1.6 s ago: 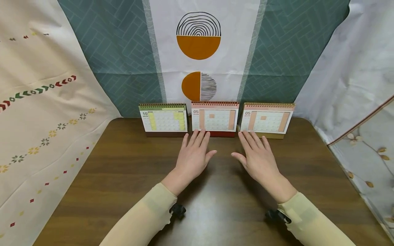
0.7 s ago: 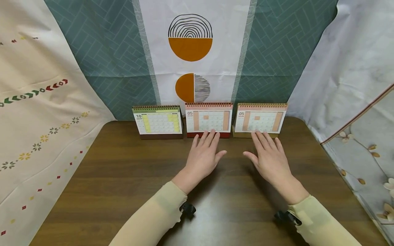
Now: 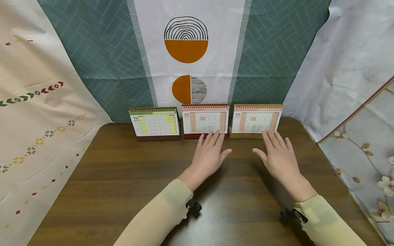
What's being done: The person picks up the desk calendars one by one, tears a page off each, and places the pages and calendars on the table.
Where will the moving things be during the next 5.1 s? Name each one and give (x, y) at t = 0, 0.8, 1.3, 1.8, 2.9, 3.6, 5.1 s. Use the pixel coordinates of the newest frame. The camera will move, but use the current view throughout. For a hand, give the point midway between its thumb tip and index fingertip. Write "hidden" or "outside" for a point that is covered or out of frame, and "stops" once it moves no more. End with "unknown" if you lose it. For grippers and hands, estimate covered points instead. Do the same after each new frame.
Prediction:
pink desk calendar with tan base: (255, 121) (255, 121) (255, 121) (255, 121) (257, 121) (258, 122) (263, 131)
left hand: (226, 141) (234, 136) (236, 132) (238, 128) (236, 125) (238, 126) (240, 134)
right hand: (257, 141) (269, 136) (272, 133) (276, 128) (275, 123) (276, 123) (279, 134)

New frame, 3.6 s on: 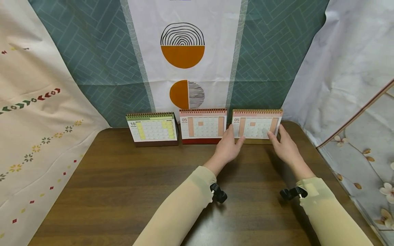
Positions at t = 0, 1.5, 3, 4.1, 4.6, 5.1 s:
pink desk calendar with tan base: (256, 126) (261, 136) (252, 149) (230, 150) (219, 149) (210, 149)
left hand: (236, 130) (238, 139) (228, 156) (206, 160) (196, 159) (186, 158)
right hand: (274, 127) (277, 139) (268, 151) (249, 152) (238, 152) (228, 152)

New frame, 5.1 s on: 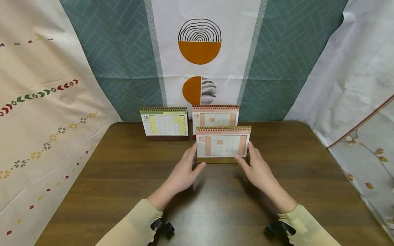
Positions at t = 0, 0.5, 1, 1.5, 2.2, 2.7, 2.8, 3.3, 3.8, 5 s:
pink desk calendar with tan base: (223, 144) (218, 142) (216, 142) (214, 144) stops
left hand: (199, 153) (193, 151) (193, 152) (190, 150) stops

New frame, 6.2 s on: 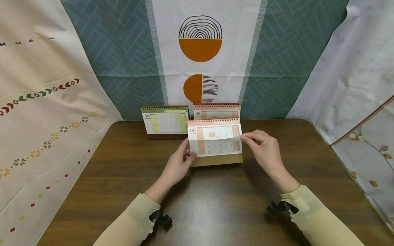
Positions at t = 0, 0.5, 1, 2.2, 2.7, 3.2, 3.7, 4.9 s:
pink desk calendar with tan base: (215, 143) (215, 142) (215, 142) (216, 144) (215, 144) (216, 143) (216, 144) (220, 150)
pink and white May calendar page: (215, 131) (214, 135) (214, 138) (218, 123) (218, 118) (212, 110) (208, 110) (237, 103)
left hand: (191, 146) (190, 147) (191, 147) (191, 147) (190, 147) (191, 147) (191, 148) (194, 163)
right hand: (240, 138) (239, 143) (237, 143) (247, 121) (245, 116) (233, 116) (214, 103) (236, 88)

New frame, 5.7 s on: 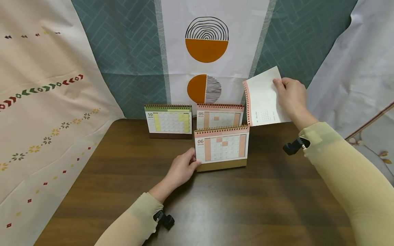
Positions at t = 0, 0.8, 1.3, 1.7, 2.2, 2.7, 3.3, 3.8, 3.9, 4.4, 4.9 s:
pink desk calendar with tan base: (222, 148) (221, 150) (222, 150) (222, 150) (222, 150) (225, 149) (244, 148) (261, 144) (262, 143) (272, 136) (280, 127)
pink and white May calendar page: (267, 98) (301, 118) (304, 127) (296, 139) (297, 149) (306, 158) (314, 164) (326, 166) stops
left hand: (198, 161) (197, 161) (197, 161) (198, 161) (198, 161) (201, 160) (217, 158) (233, 153) (235, 152) (244, 146) (250, 136)
right hand: (275, 83) (307, 104) (302, 121) (294, 134) (295, 153) (296, 170) (298, 172) (289, 151) (287, 149) (292, 146) (297, 136)

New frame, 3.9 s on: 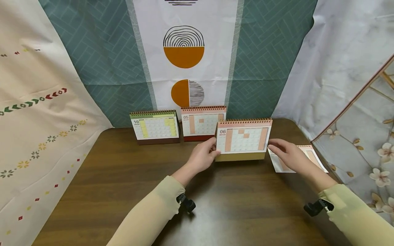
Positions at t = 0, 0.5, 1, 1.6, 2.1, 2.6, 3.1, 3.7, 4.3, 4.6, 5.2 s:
pink desk calendar with tan base: (243, 140) (252, 133) (260, 125) (259, 120) stops
left hand: (218, 151) (227, 145) (233, 135) (225, 139) (220, 140) (212, 142) (191, 134) (184, 132) stops
right hand: (267, 145) (272, 141) (277, 131) (276, 126) (275, 127) (274, 127) (279, 126) (259, 127) (234, 131) (229, 133) (222, 133)

